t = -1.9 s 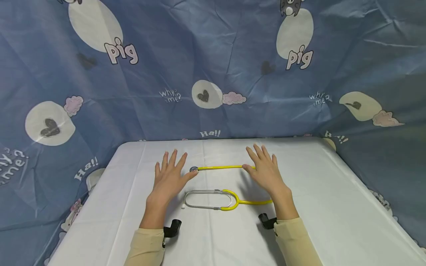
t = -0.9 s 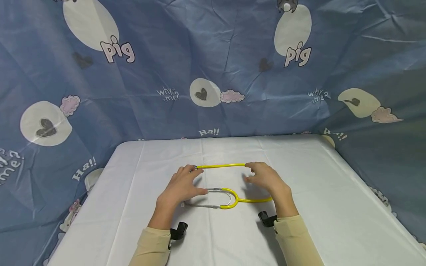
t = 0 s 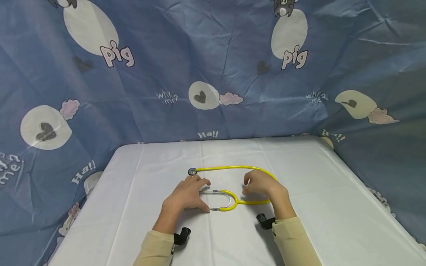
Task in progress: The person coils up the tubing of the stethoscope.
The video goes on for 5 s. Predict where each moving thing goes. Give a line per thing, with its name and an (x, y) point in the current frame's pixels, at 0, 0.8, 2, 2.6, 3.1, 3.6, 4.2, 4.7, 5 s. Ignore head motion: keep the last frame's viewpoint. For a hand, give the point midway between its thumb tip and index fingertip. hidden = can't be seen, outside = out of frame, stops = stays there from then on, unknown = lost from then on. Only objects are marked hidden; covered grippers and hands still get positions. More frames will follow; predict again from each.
yellow stethoscope: (236, 202) (237, 201) (237, 189) (237, 180) (234, 174) (229, 171) (224, 172) (221, 174) (220, 175)
left hand: (205, 198) (205, 202) (206, 195) (209, 188) (208, 186) (206, 184) stops
right hand: (240, 189) (242, 203) (242, 193) (241, 183) (236, 177) (231, 178) (230, 183) (220, 190) (219, 191)

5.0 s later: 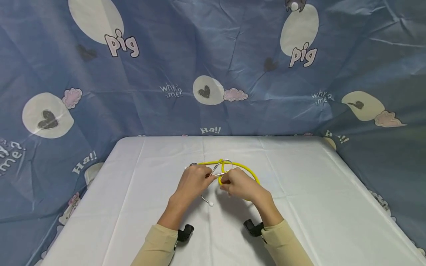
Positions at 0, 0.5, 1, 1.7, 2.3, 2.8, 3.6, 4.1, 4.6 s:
yellow stethoscope: (223, 172) (225, 175) (224, 183) (230, 191) (236, 192) (239, 191) (239, 187) (237, 179) (233, 173)
left hand: (207, 179) (210, 182) (212, 185) (220, 193) (226, 195) (228, 196) (229, 191) (228, 184) (222, 176)
right hand: (221, 188) (228, 188) (220, 186) (223, 183) (228, 181) (231, 180) (229, 177) (229, 174) (225, 172)

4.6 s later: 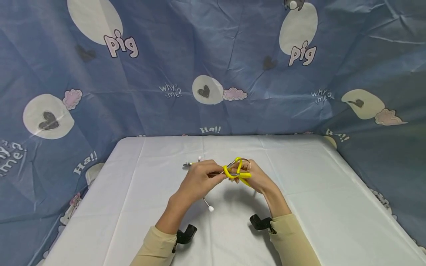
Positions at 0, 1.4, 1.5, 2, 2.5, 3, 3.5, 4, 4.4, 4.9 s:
yellow stethoscope: (232, 173) (220, 162) (219, 162) (215, 161) (215, 162) (214, 162) (214, 165) (218, 170) (222, 173) (226, 179)
left hand: (221, 175) (209, 166) (208, 166) (205, 164) (203, 164) (203, 165) (203, 169) (205, 175) (210, 180) (214, 184)
right hand: (224, 172) (217, 175) (216, 176) (215, 178) (216, 181) (217, 181) (219, 184) (219, 180) (221, 179) (224, 179)

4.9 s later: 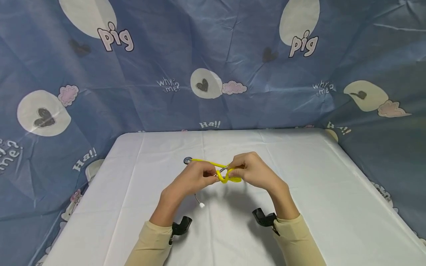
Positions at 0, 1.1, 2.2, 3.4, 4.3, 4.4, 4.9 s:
yellow stethoscope: (226, 175) (230, 182) (238, 188) (237, 179) (230, 164) (230, 164) (225, 159)
left hand: (213, 180) (218, 187) (226, 193) (226, 185) (220, 168) (219, 168) (215, 164)
right hand: (223, 175) (223, 175) (229, 179) (225, 170) (221, 163) stops

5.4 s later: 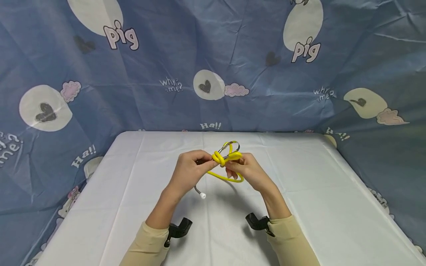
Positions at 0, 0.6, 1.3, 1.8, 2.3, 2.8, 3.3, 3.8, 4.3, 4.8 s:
yellow stethoscope: (223, 159) (217, 157) (217, 156) (217, 157) (219, 161) (221, 164) (221, 168) (226, 173) (229, 179) (231, 180)
left hand: (212, 164) (207, 161) (206, 159) (205, 161) (208, 164) (209, 167) (208, 172) (213, 177) (217, 183) (219, 185)
right hand: (220, 165) (217, 167) (217, 168) (220, 169) (226, 177) (227, 179) (227, 175) (229, 172) stops

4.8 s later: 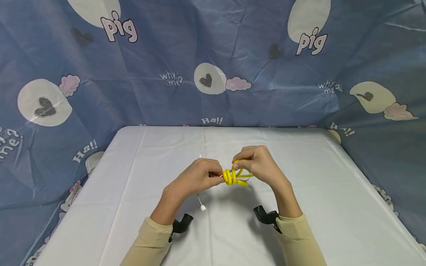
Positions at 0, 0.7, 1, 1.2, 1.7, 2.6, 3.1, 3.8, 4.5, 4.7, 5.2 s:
yellow stethoscope: (232, 177) (235, 179) (237, 181) (239, 182) (238, 180) (235, 166) (231, 161) (226, 158) (221, 158) stops
left hand: (219, 182) (224, 183) (225, 186) (226, 187) (225, 184) (223, 171) (219, 166) (214, 162) (208, 163) stops

